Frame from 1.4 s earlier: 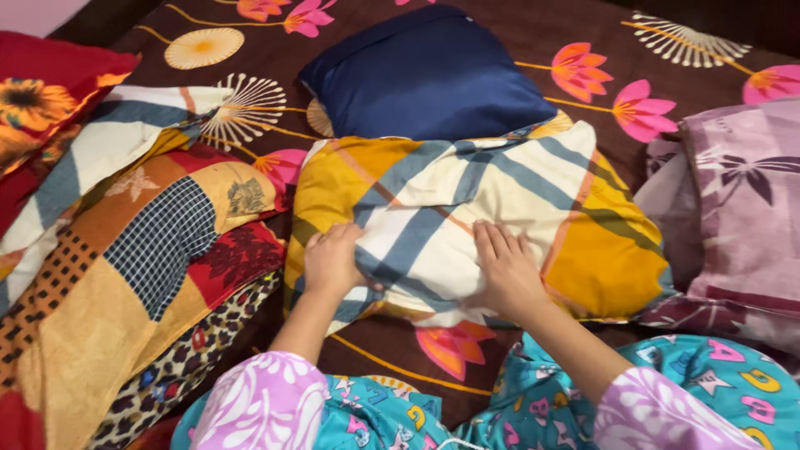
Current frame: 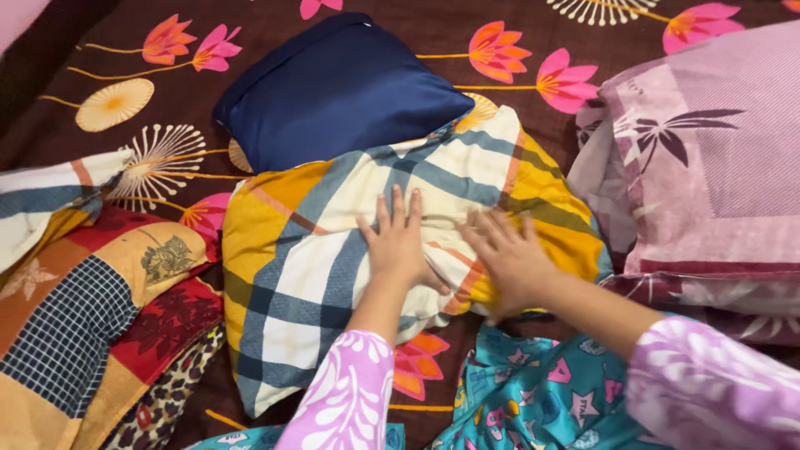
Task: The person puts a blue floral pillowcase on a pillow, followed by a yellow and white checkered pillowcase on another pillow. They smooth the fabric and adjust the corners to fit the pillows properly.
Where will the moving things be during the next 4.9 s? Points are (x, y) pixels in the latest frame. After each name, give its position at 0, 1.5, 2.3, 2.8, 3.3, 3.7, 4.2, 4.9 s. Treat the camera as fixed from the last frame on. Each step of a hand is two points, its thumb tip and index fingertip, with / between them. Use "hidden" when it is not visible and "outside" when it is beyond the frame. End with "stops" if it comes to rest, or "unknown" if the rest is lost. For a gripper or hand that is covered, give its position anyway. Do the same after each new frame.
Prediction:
yellow and white checkered pillow: (406, 244) (394, 229) (412, 272) (410, 243) (416, 219) (405, 226) stops
left hand: (444, 295)/(413, 187) (298, 280)/(306, 251) (303, 278)/(276, 234) (323, 215)/(320, 179) (390, 155)/(349, 73) (408, 226)/(390, 184) (355, 199)/(326, 162) (283, 236)/(239, 204)
right hand: (493, 317)/(465, 222) (517, 225)/(513, 207) (536, 173)/(527, 162) (538, 139)/(518, 118) (465, 223)/(478, 176) (476, 203)/(512, 142) (432, 213)/(455, 152) (394, 254)/(404, 191)

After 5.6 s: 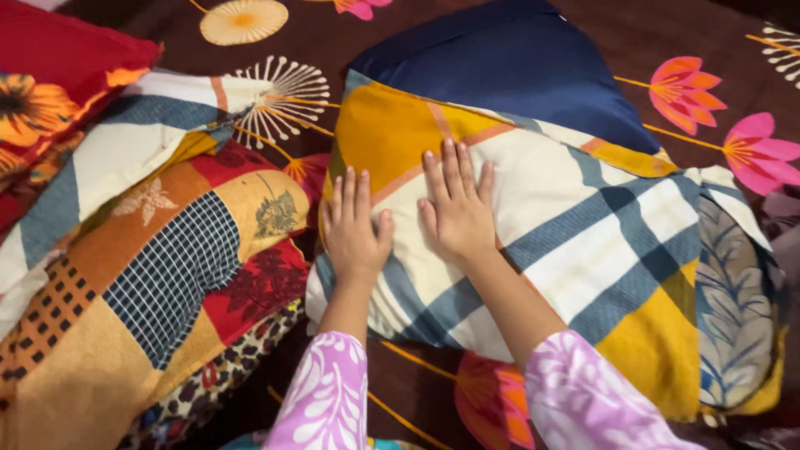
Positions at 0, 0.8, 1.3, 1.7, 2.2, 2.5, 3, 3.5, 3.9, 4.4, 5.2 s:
yellow and white checkered pillow: (538, 250) (544, 235) (521, 250) (518, 270) (507, 258) (508, 297) (517, 308) (499, 304) (537, 320) (503, 303) (503, 284)
left hand: (388, 209)/(363, 171) (374, 200)/(355, 172) (363, 214)/(342, 182) (416, 311)/(370, 266) (416, 291)/(426, 271) (435, 387)/(446, 344) (640, 385)/(679, 275) (656, 331)/(667, 277) (662, 312)/(666, 295) (677, 351)/(696, 308) (557, 309)/(570, 266)
right hand: (418, 199)/(429, 145) (449, 156)/(443, 109) (587, 248)/(625, 198) (628, 280)/(683, 236) (669, 298)/(715, 283) (662, 300)/(722, 267) (680, 341)/(735, 290) (665, 317)/(722, 285) outside (693, 292)/(709, 285) (735, 334)/(752, 334)

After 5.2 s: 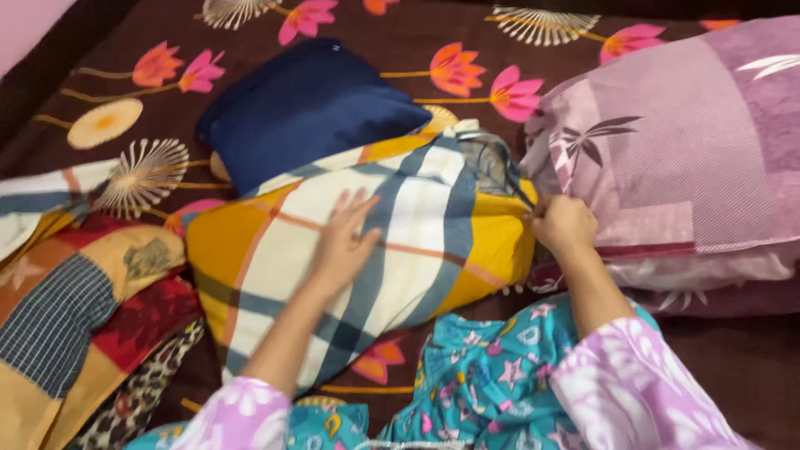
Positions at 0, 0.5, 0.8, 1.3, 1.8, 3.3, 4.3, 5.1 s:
yellow and white checkered pillow: (362, 244) (358, 245) (366, 253) (369, 250) (373, 251) (380, 242) (371, 233) (355, 225)
left hand: (375, 238)/(374, 205) (351, 282)/(320, 218) (324, 240)/(284, 182) (303, 244)/(274, 211) (308, 256)/(281, 217) (236, 221)/(199, 184) (265, 261)/(214, 242) (265, 262)/(238, 232)
right hand: (522, 215)/(535, 211) (370, 247)/(358, 208) (370, 260)/(365, 214) (353, 246)/(349, 209) (352, 255)/(352, 205) (361, 287)/(362, 229) (192, 212)/(177, 155) (246, 219)/(249, 166)

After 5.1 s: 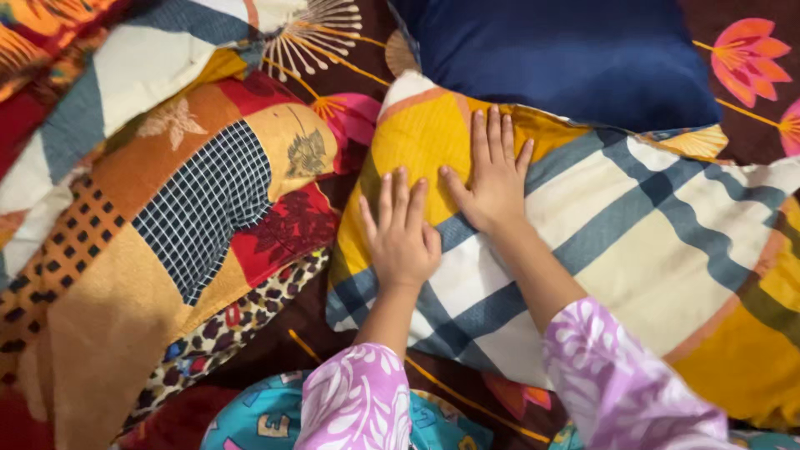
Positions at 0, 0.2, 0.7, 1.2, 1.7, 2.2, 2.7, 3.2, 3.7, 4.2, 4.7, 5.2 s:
yellow and white checkered pillow: (569, 244) (579, 239) (584, 260) (593, 288) (571, 280) (559, 270) (569, 282) (570, 278) (590, 289) (580, 288) (585, 286) (574, 292)
left hand: (423, 213)/(418, 166) (422, 209)/(420, 162) (417, 213)/(421, 168) (551, 274)/(573, 221) (590, 293)/(613, 245) (591, 289)/(613, 244) (595, 291)/(613, 246) (493, 216)/(464, 160) (450, 228)/(420, 184) (423, 219)/(408, 179) (501, 172)/(493, 109) (472, 238)/(464, 189)
right hand: (437, 156)/(476, 93) (509, 122)/(581, 35) (686, 187)/(779, 122) (705, 258)/(792, 220) outside outside (736, 268)/outside (622, 272)/(673, 240) (504, 292)/(539, 232) (552, 361)/(648, 314) (497, 291)/(522, 240) (499, 312)/(524, 258)

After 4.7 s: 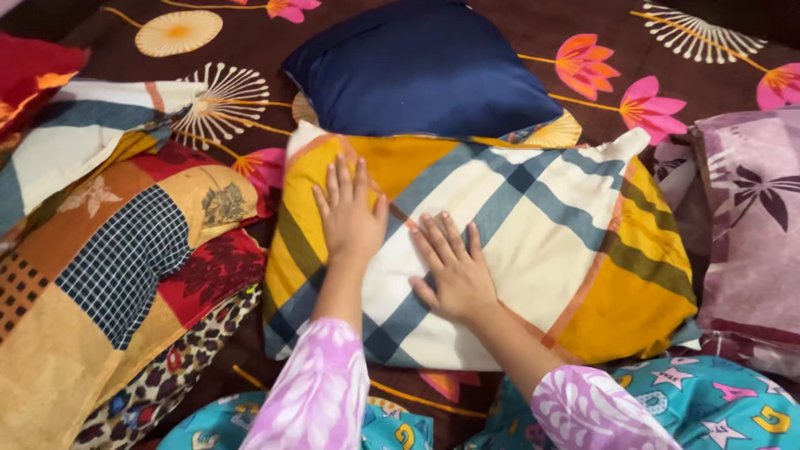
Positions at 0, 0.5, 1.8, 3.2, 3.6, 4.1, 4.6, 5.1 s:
yellow and white checkered pillow: (478, 250) (485, 265) (478, 261) outside hidden hidden outside outside
left hand: (382, 179)/(354, 132) (386, 242)/(363, 203) (454, 359)/(460, 270) outside unknown
right hand: (414, 279)/(418, 229) (423, 296)/(427, 243) (682, 300)/(688, 281) (454, 255)/(456, 205) (307, 314)/(268, 231) outside outside outside

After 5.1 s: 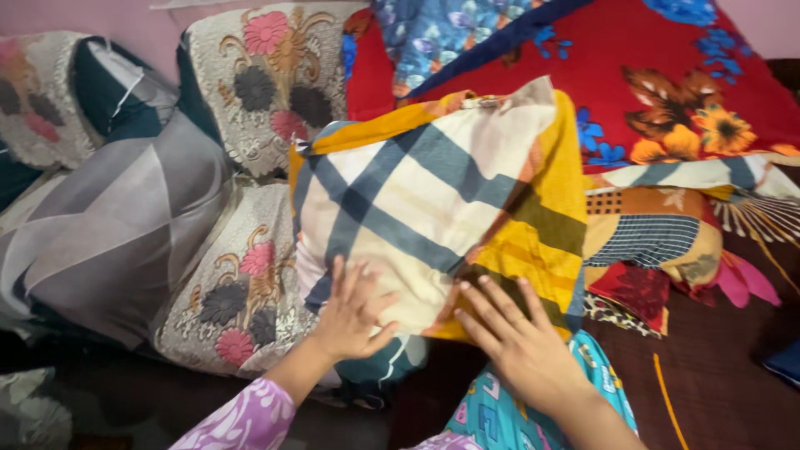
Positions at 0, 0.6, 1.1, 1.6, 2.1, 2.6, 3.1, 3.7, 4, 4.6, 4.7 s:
yellow and white checkered pillow: (438, 219) (460, 199) outside stops
left hand: (400, 325)/(399, 292) (510, 276)/(529, 240) outside outside outside outside outside outside outside outside outside
right hand: (493, 344)/(464, 306) (742, 377)/(764, 317) outside unknown

